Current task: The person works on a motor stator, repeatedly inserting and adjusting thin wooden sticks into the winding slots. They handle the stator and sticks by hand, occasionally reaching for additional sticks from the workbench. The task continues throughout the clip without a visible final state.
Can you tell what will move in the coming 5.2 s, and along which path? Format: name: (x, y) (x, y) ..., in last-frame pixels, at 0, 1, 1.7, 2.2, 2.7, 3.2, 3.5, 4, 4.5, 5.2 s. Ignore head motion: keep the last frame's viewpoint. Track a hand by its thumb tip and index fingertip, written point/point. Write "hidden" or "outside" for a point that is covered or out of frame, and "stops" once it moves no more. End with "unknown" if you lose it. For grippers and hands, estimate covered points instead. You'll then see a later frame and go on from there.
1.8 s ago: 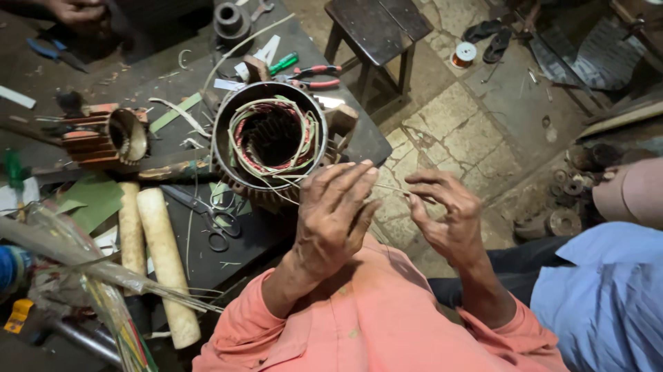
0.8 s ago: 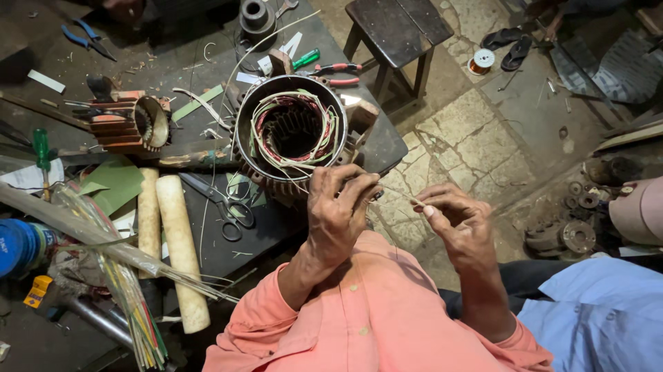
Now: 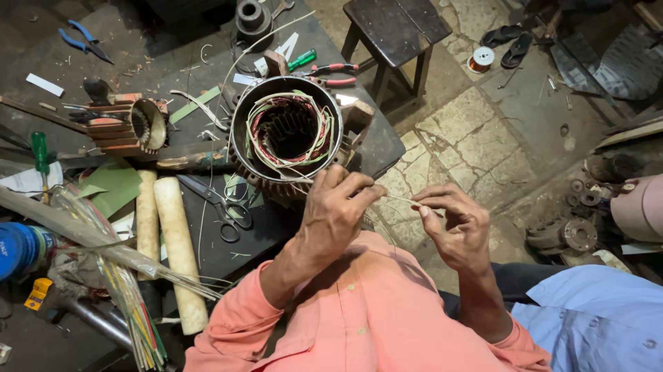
thin cream stick: (399, 199) (406, 204) (377, 204) (389, 193) (348, 167) (341, 165) (338, 169) (332, 166) (496, 40) hidden
left hand: (375, 197)/(381, 189) (386, 198)/(388, 204) (286, 141)/(360, 135) (232, 141)/(348, 119) (243, 159)/(309, 168) (363, 182)/(366, 165) (345, 169)/(353, 173) (311, 157)/(344, 165) (312, 164)/(344, 167) (310, 201)/(312, 195)
right hand: (423, 209)/(417, 202) (432, 212)/(427, 204) (425, 213)/(421, 208) (426, 207)/(420, 201) (426, 207)/(419, 203) (417, 211)/(409, 210) (415, 212)/(409, 211) (409, 217)/(399, 207) (455, 206)/(450, 190) (424, 176)/(424, 187)

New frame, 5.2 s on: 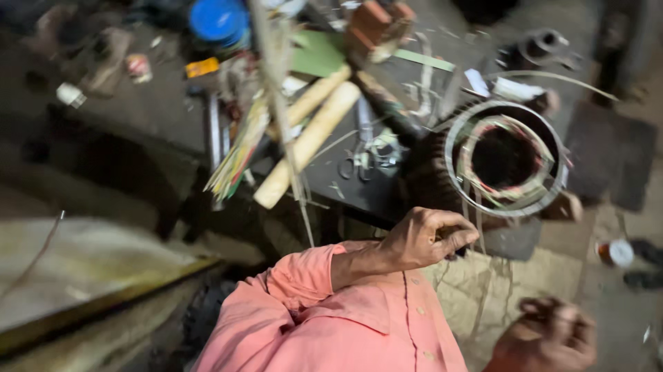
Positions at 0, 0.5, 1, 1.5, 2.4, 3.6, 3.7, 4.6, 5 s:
long thin cream stick: hidden hidden hidden hidden hidden (293, 215) (365, 250) (522, 344) (451, 210)
bag of coloured sticks: (249, 129) (249, 129) (247, 134) (247, 135) (200, 141) (219, 128) (215, 124) (226, 131) (226, 131)
left hand: (473, 236)/(471, 231) (325, 203)/(325, 200) (191, 198)/(188, 196) (201, 200)/(192, 197) (146, 212)/(137, 210) (236, 155)/(235, 146) (234, 155)/(233, 146) (506, 289)/(520, 268) (430, 190)/(448, 182)
right hand: (567, 311)/(554, 318) (373, 228)/(370, 226) (339, 215)/(338, 214) (342, 216)/(340, 215) (363, 224)/(360, 224) (338, 255)/(333, 238) (376, 258)/(378, 241) (650, 331)/(633, 306) (463, 251)/(467, 207)

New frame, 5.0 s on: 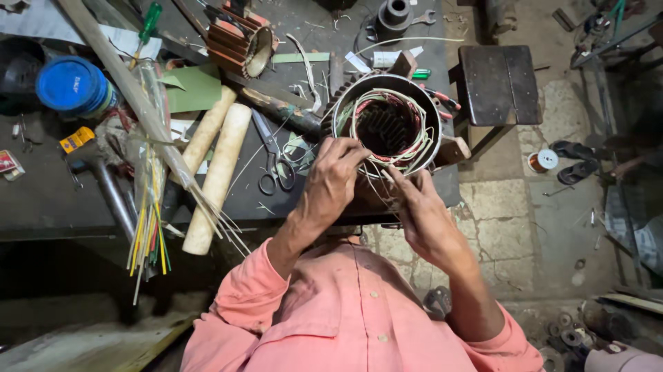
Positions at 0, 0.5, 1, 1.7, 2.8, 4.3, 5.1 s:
long thin cream stick: (379, 172) (374, 161) (368, 158) (370, 160) (372, 161) (392, 199) (392, 200)
left hand: (356, 162)/(367, 148) (353, 154)/(365, 146) (350, 154)/(358, 145) (351, 153)/(353, 151) (361, 148)/(356, 152) (354, 150)/(360, 142) (352, 155)/(356, 145)
right hand: (405, 203)/(390, 164) (376, 174)/(380, 158) (381, 167)/(382, 142) (383, 185)/(378, 164) (371, 181)/(373, 165) (427, 241)/(416, 241) (434, 248)/(422, 248)

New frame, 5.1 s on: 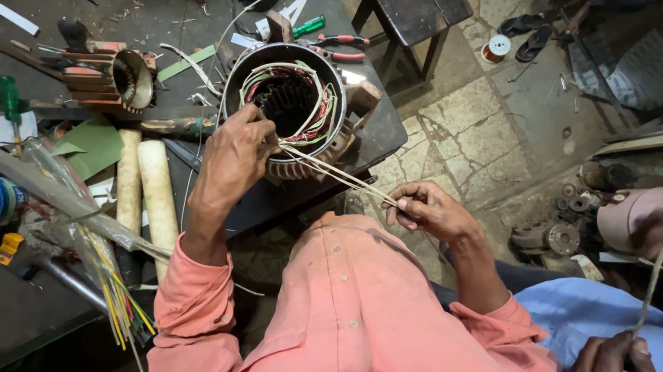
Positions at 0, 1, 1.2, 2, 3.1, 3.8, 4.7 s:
long thin cream stick: (337, 174) (334, 171) (334, 172) (332, 170) (279, 204) (219, 261) (43, 162)
metal scissors: (184, 156) (184, 156) (184, 156) (184, 156) hidden hidden (199, 186)
left hand: (274, 146)/(272, 135) (270, 145)/(267, 139) (270, 145)/(266, 144) (267, 144)/(263, 138) (378, 216)/(380, 194) (289, 225)/(279, 225) (83, 255)/(78, 255)
right hand: (398, 203)/(388, 207) (398, 197)/(391, 200) (399, 198)/(392, 202) (394, 195)/(390, 201) (371, 208)/(376, 192) (321, 218)/(310, 215) (214, 193)/(211, 172)

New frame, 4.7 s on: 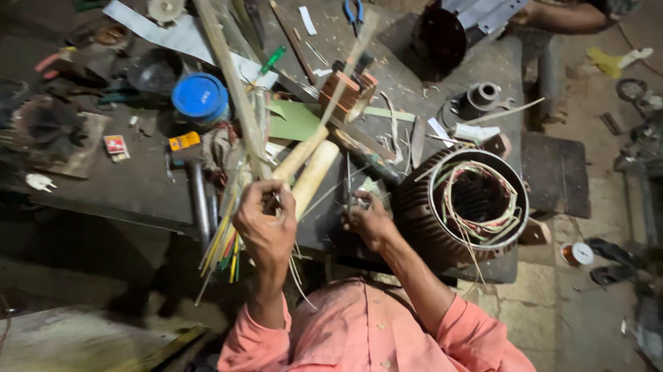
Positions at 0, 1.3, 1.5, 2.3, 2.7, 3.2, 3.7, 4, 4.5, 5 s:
long thin cream stick: (324, 122) (354, 165) (347, 189) (378, 221) (552, 264) (484, 293) (566, 361) outside outside outside
metal scissors: (348, 196) (364, 218) (358, 215) (355, 208) stops
left hand: (286, 188)/(280, 185) (347, 191)/(338, 190) (341, 194)/(333, 188) (387, 217)/(394, 214) (483, 265)/(508, 255) (475, 286)/(485, 283) (470, 284)/(479, 279) (471, 285)/(479, 280) (508, 312)/(518, 310) (575, 352)/(585, 348)
right hand: (347, 207)/(353, 192) (357, 245)/(364, 218) (353, 246)/(357, 219) (372, 264)/(369, 246) (519, 280)/(506, 275) (473, 295)/(475, 285) (520, 344)/(512, 324) outside outside outside

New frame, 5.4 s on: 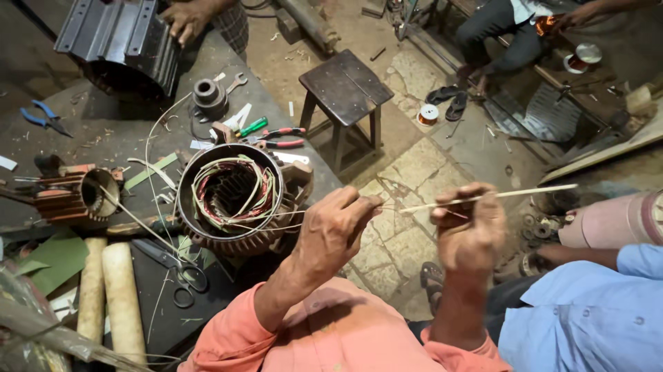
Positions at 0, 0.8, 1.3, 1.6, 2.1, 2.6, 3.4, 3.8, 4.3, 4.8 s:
long thin cream stick: (489, 196) (573, 231) (592, 246) (581, 240) (548, 232) (525, 223) (522, 222) (489, 223) (456, 215) (425, 195)
left hand: (371, 215)/(377, 201) (385, 210)/(387, 200) (387, 211)/(388, 199) (383, 211)/(388, 199) (381, 209)/(384, 190) (378, 209)/(382, 189) (377, 209)/(381, 187) (373, 209)/(380, 188) (331, 213)/(347, 190) (297, 218)/(314, 192)
right hand: (492, 197)/(468, 192) (500, 219)/(515, 210) (507, 225)/(522, 218) (494, 220)/(510, 213) (455, 210)/(466, 204) (438, 208)/(448, 201) (443, 207)/(453, 202) (413, 205)/(421, 201) (373, 203)/(379, 198) (353, 195)/(356, 192)

